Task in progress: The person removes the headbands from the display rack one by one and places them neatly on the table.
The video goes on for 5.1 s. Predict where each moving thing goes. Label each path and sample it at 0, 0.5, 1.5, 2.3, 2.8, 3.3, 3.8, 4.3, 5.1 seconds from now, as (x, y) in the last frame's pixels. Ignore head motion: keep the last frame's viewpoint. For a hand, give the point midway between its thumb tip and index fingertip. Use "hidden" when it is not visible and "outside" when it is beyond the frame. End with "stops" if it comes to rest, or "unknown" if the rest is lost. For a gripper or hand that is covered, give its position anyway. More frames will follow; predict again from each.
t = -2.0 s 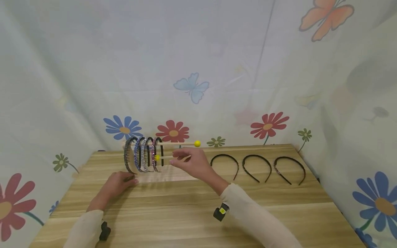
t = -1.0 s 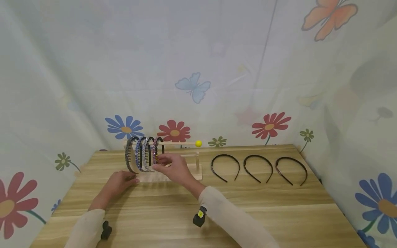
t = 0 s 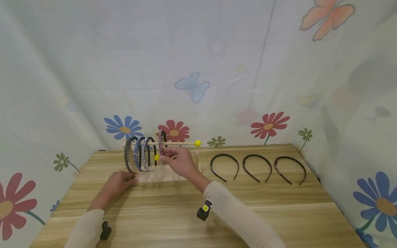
black headband with pink rhinestones: (163, 145) (168, 139) (187, 133) (215, 131) (237, 135) (258, 143) (279, 157) (298, 172) (309, 191)
right hand: (158, 154) (163, 148) (181, 140) (207, 137) (226, 138) (243, 146) (261, 155) (276, 168) (287, 182)

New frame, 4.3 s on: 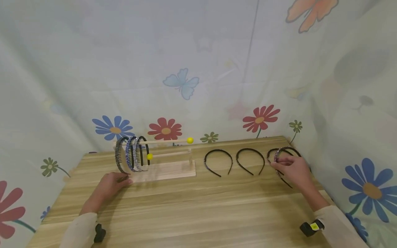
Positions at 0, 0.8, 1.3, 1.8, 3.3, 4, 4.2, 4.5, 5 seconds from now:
black headband with pink rhinestones: (289, 164) (300, 181) (303, 188) (304, 191) stops
right hand: (268, 161) (279, 174) (280, 179) (281, 180) (264, 160) (217, 148) (201, 146) (181, 146) (156, 151)

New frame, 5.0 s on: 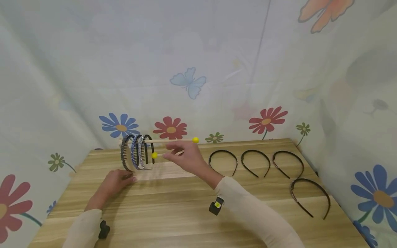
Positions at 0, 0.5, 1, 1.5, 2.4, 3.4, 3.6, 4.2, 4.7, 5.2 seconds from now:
black headband with silver rhinestones: (147, 151) (147, 151) (146, 151) (146, 150) (152, 142) (164, 133) (170, 131) (188, 128) (198, 130) (212, 135)
right hand: (162, 151) (145, 153) (140, 156) (139, 157) (148, 149) (161, 140) (165, 138) (182, 133) (190, 135) (201, 136)

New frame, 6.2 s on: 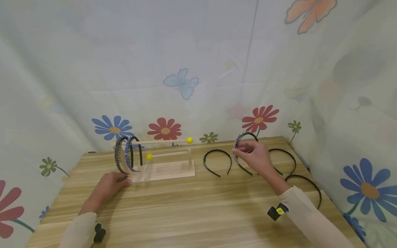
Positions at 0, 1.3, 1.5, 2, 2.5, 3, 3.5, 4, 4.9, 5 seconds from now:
black headband with silver rhinestones: (246, 150) (265, 186) (266, 188) (266, 192) stops
right hand: (230, 148) (246, 178) (247, 180) (246, 183) (246, 184) (246, 183) (237, 168) (212, 158) (165, 150) (161, 150)

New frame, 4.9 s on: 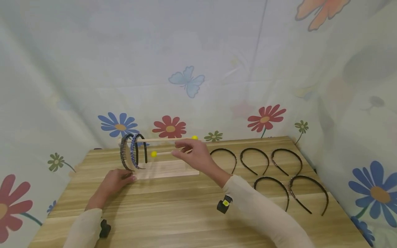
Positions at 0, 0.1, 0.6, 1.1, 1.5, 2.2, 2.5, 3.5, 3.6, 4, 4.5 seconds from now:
black headband with blue rhinestones: (138, 150) (138, 150) (138, 150) (138, 150) (138, 150) (139, 149) (141, 145) (151, 138) (153, 137) (157, 132) (171, 127)
right hand: (170, 148) (166, 148) (146, 152) (135, 155) (131, 155) (133, 154) (136, 149) (147, 144) (148, 143) (154, 139) (166, 133)

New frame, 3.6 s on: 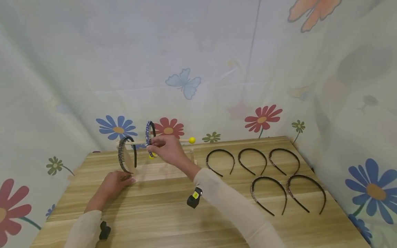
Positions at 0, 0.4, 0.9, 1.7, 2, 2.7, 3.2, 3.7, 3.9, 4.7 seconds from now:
black headband with blue rhinestones: (151, 139) (155, 134) (169, 129) (189, 127) (196, 128) (210, 142) (218, 155) (225, 170) (228, 174) (231, 188)
right hand: (146, 145) (151, 140) (164, 135) (183, 133) (188, 133) (198, 142) (203, 152) (207, 166) (208, 170) (211, 182)

